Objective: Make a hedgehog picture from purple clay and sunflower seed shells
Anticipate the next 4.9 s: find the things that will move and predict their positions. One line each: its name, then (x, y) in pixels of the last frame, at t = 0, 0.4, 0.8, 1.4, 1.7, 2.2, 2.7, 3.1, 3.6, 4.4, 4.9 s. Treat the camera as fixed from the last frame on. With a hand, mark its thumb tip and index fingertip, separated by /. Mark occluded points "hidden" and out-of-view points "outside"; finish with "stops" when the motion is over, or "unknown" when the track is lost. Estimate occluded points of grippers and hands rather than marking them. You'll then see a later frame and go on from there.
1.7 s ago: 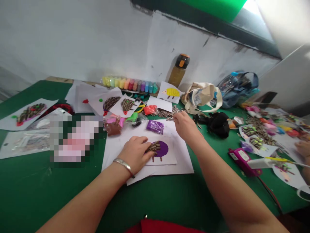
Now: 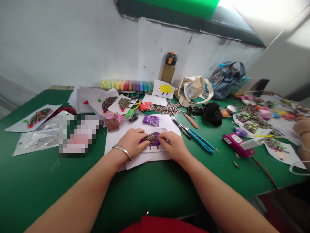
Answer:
right hand: (161, 139)/(157, 140) (162, 141)/(157, 140) (160, 140)/(155, 141) (158, 140)/(157, 145) (156, 141)/(155, 145) (159, 141)/(159, 145) (159, 141)/(158, 144) (158, 141)/(158, 144) (157, 140)/(159, 145) (173, 114)/(170, 116) (172, 113)/(168, 113)

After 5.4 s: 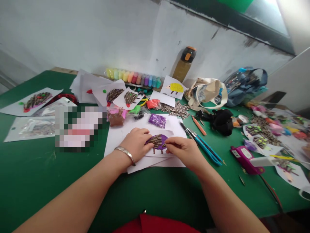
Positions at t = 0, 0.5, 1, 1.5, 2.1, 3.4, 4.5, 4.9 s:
striped sunflower seed shell: (164, 144) (162, 145) (161, 146) (159, 146) (160, 146) (160, 148) stops
right hand: (167, 146)/(163, 145) (164, 146)/(162, 147) (164, 147)/(160, 148) (164, 148)/(159, 147) (163, 147)/(162, 151) (163, 149)/(162, 152) stops

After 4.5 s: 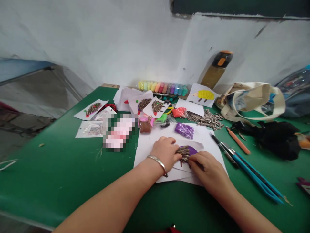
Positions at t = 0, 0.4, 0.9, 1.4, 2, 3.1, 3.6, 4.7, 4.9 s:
left hand: (182, 156)/(178, 152) (182, 156)/(178, 152) (182, 156)/(179, 151) (181, 150)/(179, 151) (182, 154)/(181, 151) (171, 143)/(176, 144) (171, 145)/(175, 147) (170, 141)/(172, 139) (170, 141)/(173, 142)
right hand: (190, 160)/(188, 163) (190, 160)/(187, 162) (190, 159)/(188, 161) (195, 157)/(193, 159) (190, 158)/(188, 161) (193, 160)/(185, 158) (194, 152)/(187, 152) (182, 137)/(180, 139) (182, 144)/(176, 144)

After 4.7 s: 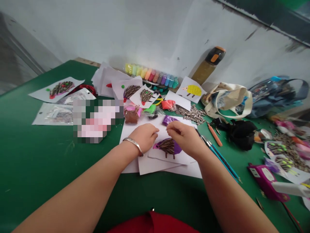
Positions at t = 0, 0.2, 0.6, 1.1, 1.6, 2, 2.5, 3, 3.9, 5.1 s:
left hand: (156, 134)/(159, 132) (156, 134)/(159, 135) (157, 137)/(158, 140) (157, 140)/(159, 139) (158, 140)/(160, 140) (160, 141)/(160, 139) (160, 144)/(160, 139) (159, 139)/(160, 140) (159, 144)/(161, 139) (158, 141)/(161, 138)
right hand: (169, 131)/(166, 133) (168, 137)/(162, 137) (165, 137)/(161, 140) (165, 138)/(163, 144) (165, 139)/(162, 144) (169, 140)/(164, 143) (169, 139)/(167, 144) (168, 141)/(166, 146) (165, 143)/(162, 146) (166, 142)/(164, 147)

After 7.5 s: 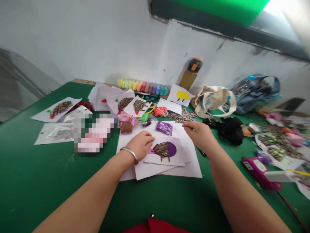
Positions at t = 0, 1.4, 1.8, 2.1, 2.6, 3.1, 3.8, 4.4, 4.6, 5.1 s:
dark sunflower seed shell: hidden (179, 125) (179, 125) (179, 125) (179, 125) (179, 125) (179, 125) (179, 125) (179, 125) (179, 134)
right hand: (187, 128)/(182, 127) (179, 139)/(176, 139) (176, 144)/(173, 142) (176, 143)/(174, 142) (177, 142)/(173, 142) (176, 141)/(172, 142) (174, 141)/(170, 142) (179, 138)/(175, 139) (185, 128)/(180, 128) (180, 126)/(177, 126)

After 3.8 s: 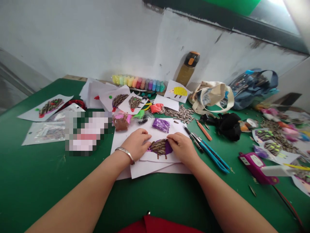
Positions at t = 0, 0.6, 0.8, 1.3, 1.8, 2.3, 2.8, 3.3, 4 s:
dark sunflower seed shell: (176, 122) (176, 122) (176, 122) (175, 131) (173, 141) (171, 139) (168, 140) stops
right hand: (170, 138)/(166, 140) (176, 135)/(171, 136) (181, 125)/(177, 125) (177, 123)/(174, 123) (177, 141)/(174, 140) (173, 140)/(169, 139) (171, 140)/(167, 143) (170, 142)/(167, 143) (171, 141)/(171, 146)

